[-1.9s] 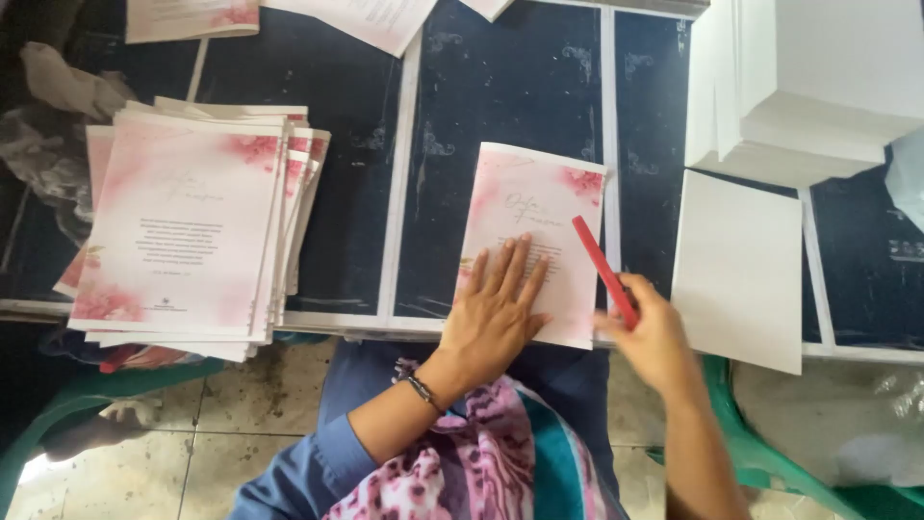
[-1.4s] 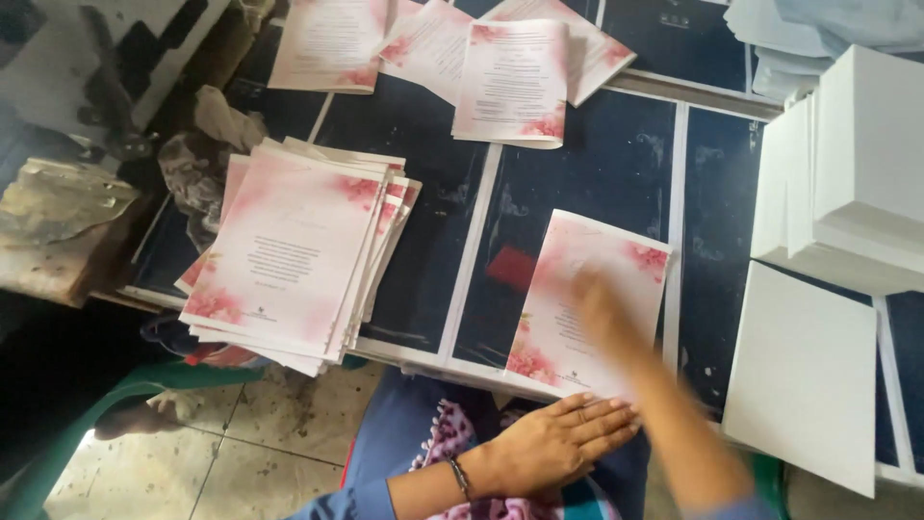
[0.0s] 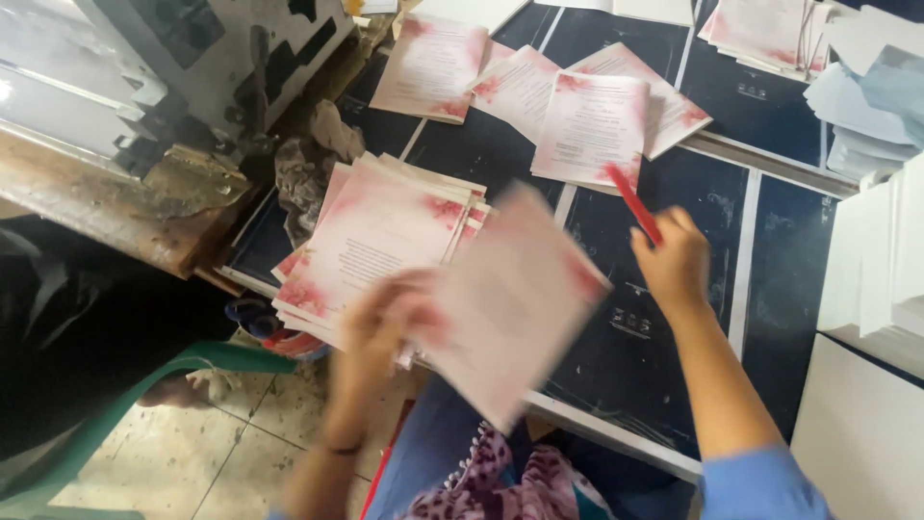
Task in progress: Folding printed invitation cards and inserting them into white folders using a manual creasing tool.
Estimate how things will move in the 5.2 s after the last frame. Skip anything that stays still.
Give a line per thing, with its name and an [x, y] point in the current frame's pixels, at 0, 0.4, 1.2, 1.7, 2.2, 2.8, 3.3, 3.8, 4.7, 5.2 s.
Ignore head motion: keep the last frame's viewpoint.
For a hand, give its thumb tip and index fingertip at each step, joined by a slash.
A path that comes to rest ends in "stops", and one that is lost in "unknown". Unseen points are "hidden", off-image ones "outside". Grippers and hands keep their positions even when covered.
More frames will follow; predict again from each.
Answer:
red creasing tool: [640, 211] [586, 187] [820, 506] outside outside [785, 413] [762, 401] [744, 397] [724, 418] [651, 387]
pink floral invitation card: [505, 306] [379, 250] stops
pink floral invitation card: [591, 129] [592, 127] [638, 348] [620, 351] [624, 349] [599, 339] [600, 343] [597, 343] [679, 367] [662, 353]
white insert board: [863, 430] [863, 430] [863, 430] [872, 452] [826, 387] [690, 365] [685, 371] [675, 370] hidden hidden
left hand: [418, 292]/[438, 293] [338, 304]/[336, 280] [508, 351]/[514, 290] [499, 339]/[501, 314] [621, 397]/[625, 373] [582, 406]/[590, 382] [578, 413]/[595, 378] [588, 458]/[603, 456] [650, 438]/[659, 376] [644, 515]/[664, 492]
right hand: [635, 232]/[648, 235] [586, 191]/[594, 181] [780, 485]/[775, 483] [888, 501]/outside [869, 494]/outside [724, 422]/[756, 399] [707, 429]/[741, 418] [701, 427]/[732, 418] [684, 462]/[728, 431] [677, 446]/[665, 409]

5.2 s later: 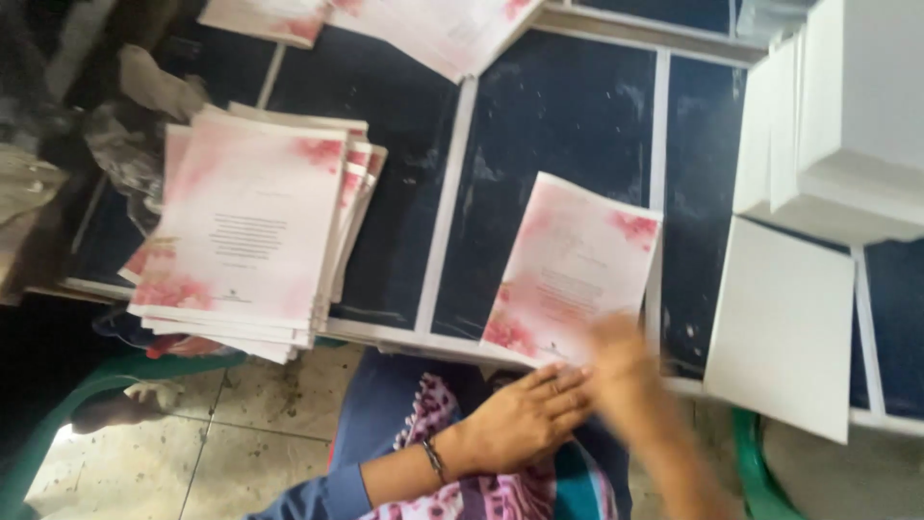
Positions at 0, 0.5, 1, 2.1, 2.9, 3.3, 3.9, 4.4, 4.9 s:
red creasing tool: [572, 308] [492, 294] [520, 331] [450, 69] [449, 76] [454, 72] [509, 56] [520, 311] [710, 143]
pink floral invitation card: [575, 272] [572, 273] [572, 275] [244, 227] stops
pink floral invitation card: [392, 13] [392, 13] [392, 13] [392, 13] [392, 13] [392, 13] [476, 66] [450, 281] [493, 287]
pink floral invitation card: [440, 26] [440, 26] [440, 26] outside outside outside [428, 40] [490, 265] [589, 149]
left hand: [575, 434]/[593, 407] [574, 425]/[584, 411] [477, 320]/[462, 275] [118, 318]/[110, 291] [180, 313]/[181, 289] [209, 295]/[208, 271] [352, 312]/[363, 292] [452, 336]/[458, 300] [443, 363]/[457, 319]
right hand: [608, 358]/[592, 324] [486, 284]/[513, 318] [556, 358]/[529, 330] [464, 86]/[468, 74] [474, 75]/[476, 70] [476, 76]/[473, 72] [542, 92]/[539, 87] [516, 345]/[531, 293] [663, 170]/[684, 188]

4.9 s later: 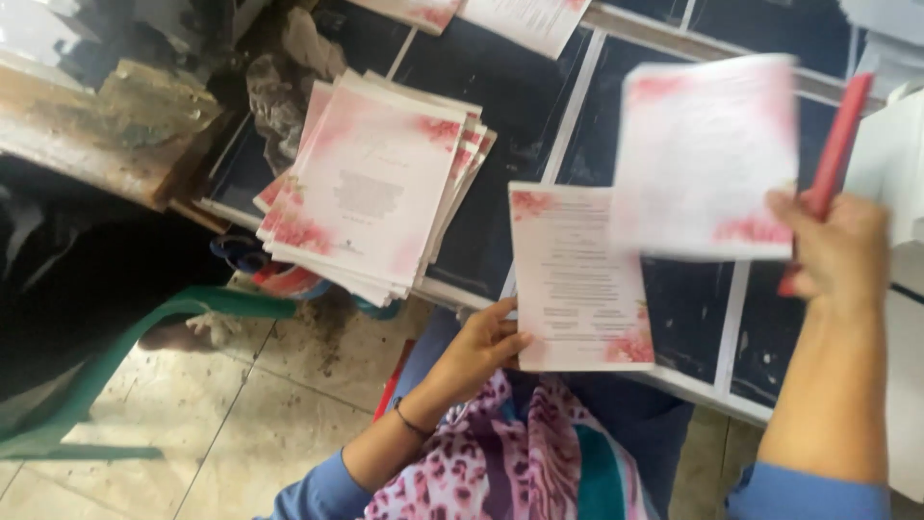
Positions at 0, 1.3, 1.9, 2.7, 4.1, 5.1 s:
red creasing tool: [829, 173] [573, 315] [606, 321] [736, 349] [799, 336] [742, 318]
pink floral invitation card: [580, 277] [598, 259] [598, 251] [602, 273] [597, 265] [598, 265]
pink floral invitation card: [707, 159] [721, 128] stops
white insert board: [904, 376] [904, 376] [904, 376] [904, 376] [704, 282] [688, 287]
left hand: [532, 335]/[545, 299] [550, 349]/[562, 326] [534, 329]/[542, 301] [467, 276]/[466, 276] [582, 326]/[590, 297] [572, 336]/[588, 313]
right hand: [770, 194]/[790, 214] [556, 352]/[559, 349] [556, 358]/[583, 314] [707, 381]/[727, 378] [729, 348]/[766, 323] [694, 351]/[727, 336]

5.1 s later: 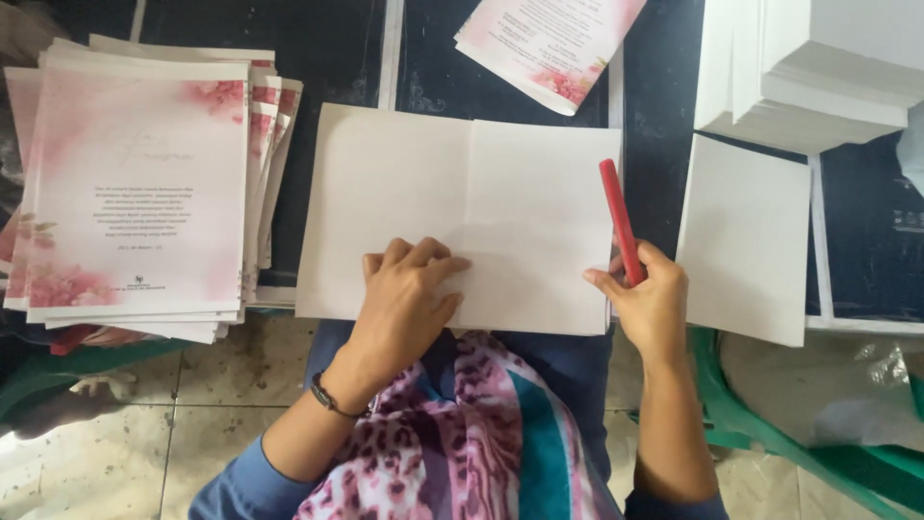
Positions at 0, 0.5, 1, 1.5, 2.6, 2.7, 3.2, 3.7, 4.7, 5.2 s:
red creasing tool: [622, 228] [617, 226] [560, 242] [555, 243] [530, 116] [528, 117] [528, 114] [527, 113] [497, 6] outside
pink floral invitation card: [456, 220] [460, 229] [478, 225] [475, 223] [476, 222] [478, 220] [478, 219] [476, 211] [134, 144] [71, 188]
pink floral invitation card: [549, 40] [549, 40] [549, 40] [549, 40] [549, 40] [549, 40] [549, 40] [549, 40] outside outside
left hand: [452, 303]/[463, 273] [385, 344]/[379, 298] [496, 279]/[494, 223] [501, 294]/[500, 224] [498, 319]/[517, 262] [494, 255]/[472, 166] [482, 345]/[483, 229] [519, 363]/[554, 291] [141, 305]/[194, 302] [127, 252]/[119, 200]
right hand: [585, 274]/[612, 250] [586, 278]/[611, 261] [539, 300]/[563, 266] [546, 284]/[560, 254] [552, 146]/[540, 111] [550, 150]/[542, 119] [552, 153]/[540, 119] [557, 147]/[540, 111] [505, 49]/[516, 51] [482, 26]/[495, 26]

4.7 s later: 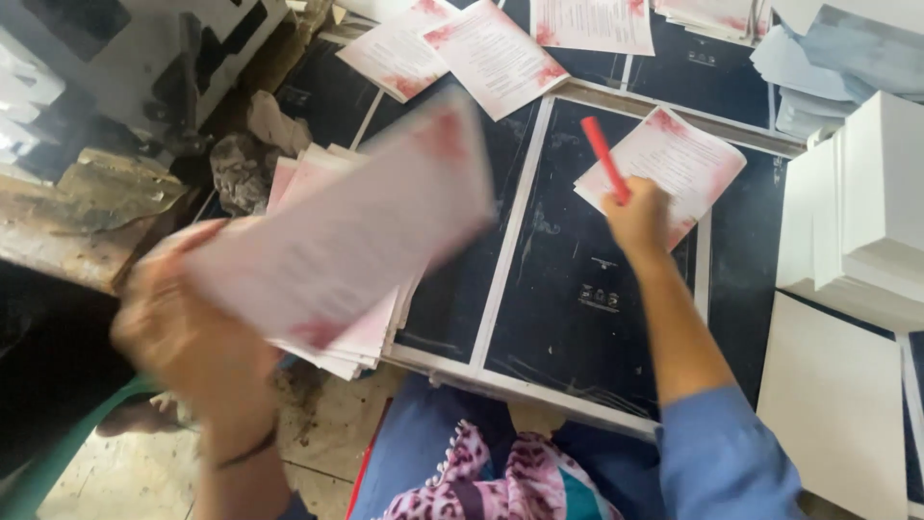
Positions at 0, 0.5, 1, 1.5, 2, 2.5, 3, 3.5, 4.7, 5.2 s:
red creasing tool: [609, 168] [589, 150] [550, 320] [696, 414] outside [855, 462] [757, 370] [725, 356] [711, 351] [678, 349]
pink floral invitation card: [346, 224] [288, 243] stops
pink floral invitation card: [664, 173] [676, 174] [569, 284] [568, 327] [575, 324] [568, 318] [554, 311] [551, 316] [600, 323] [593, 318]
white insert board: [837, 407] [837, 407] [837, 407] [837, 407] [829, 398] [747, 339] [647, 329] [634, 332] hidden hidden
left hand: [341, 338]/[369, 345] [332, 298]/[338, 261] [519, 356]/[516, 318] [430, 353]/[452, 331] [448, 342]/[448, 314] [585, 380]/[583, 356] [553, 381]/[553, 362] [544, 388]/[557, 351] [596, 378]/[603, 336] [616, 461]/[641, 394]
right hand: [610, 198]/[619, 201] [594, 179]/[604, 180] [551, 355]/[562, 370] [691, 447]/[702, 457] [856, 442]/[914, 481] [784, 427]/[831, 407] [696, 386]/[721, 363] [680, 388]/[708, 363] [679, 374]/[672, 384] [697, 389]/[693, 360]

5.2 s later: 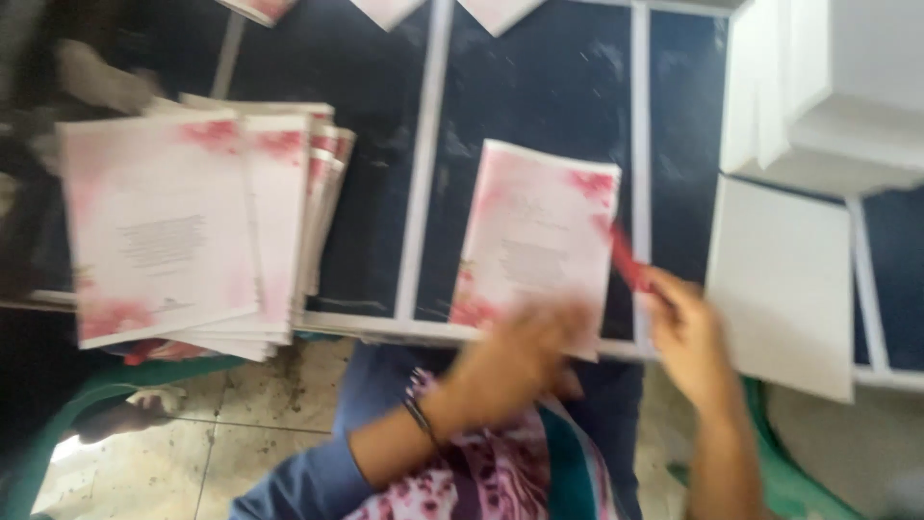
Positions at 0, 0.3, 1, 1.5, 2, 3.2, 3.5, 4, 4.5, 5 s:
red creasing tool: [630, 263] [460, 328] [591, 170] [606, 223] [463, 69] [528, 225] [701, 283] [886, 305] [843, 412] [714, 266]
pink floral invitation card: [536, 246] [547, 249] [544, 251] [555, 243] [217, 225] stops
pink floral invitation card: hidden hidden hidden [400, 12] [400, 12] [450, 226] [516, 246] [519, 257] [512, 252] [502, 242]
white insert board: [783, 286] [783, 286] [783, 286] [783, 286] [783, 286] [783, 286] [783, 286] [787, 285] [763, 252] [577, 247]
left hand: [573, 391]/[589, 320] [570, 382]/[604, 358] [537, 386]/[563, 365] [492, 298]/[468, 252] [81, 296]/[63, 271] [406, 312]/[395, 262] [372, 313]/[360, 258] [377, 309]/[378, 278] [499, 311]/[503, 285] [510, 317]/[509, 293]
right hand: [652, 302]/[646, 272] [559, 283]/[541, 259] [617, 196]/[600, 166] [625, 259]/[620, 224] [469, 107]/[484, 104] [522, 280]/[526, 279] [680, 326]/[682, 338] [816, 322]/[864, 347] [823, 336]/[860, 309] [658, 293]/[681, 270]

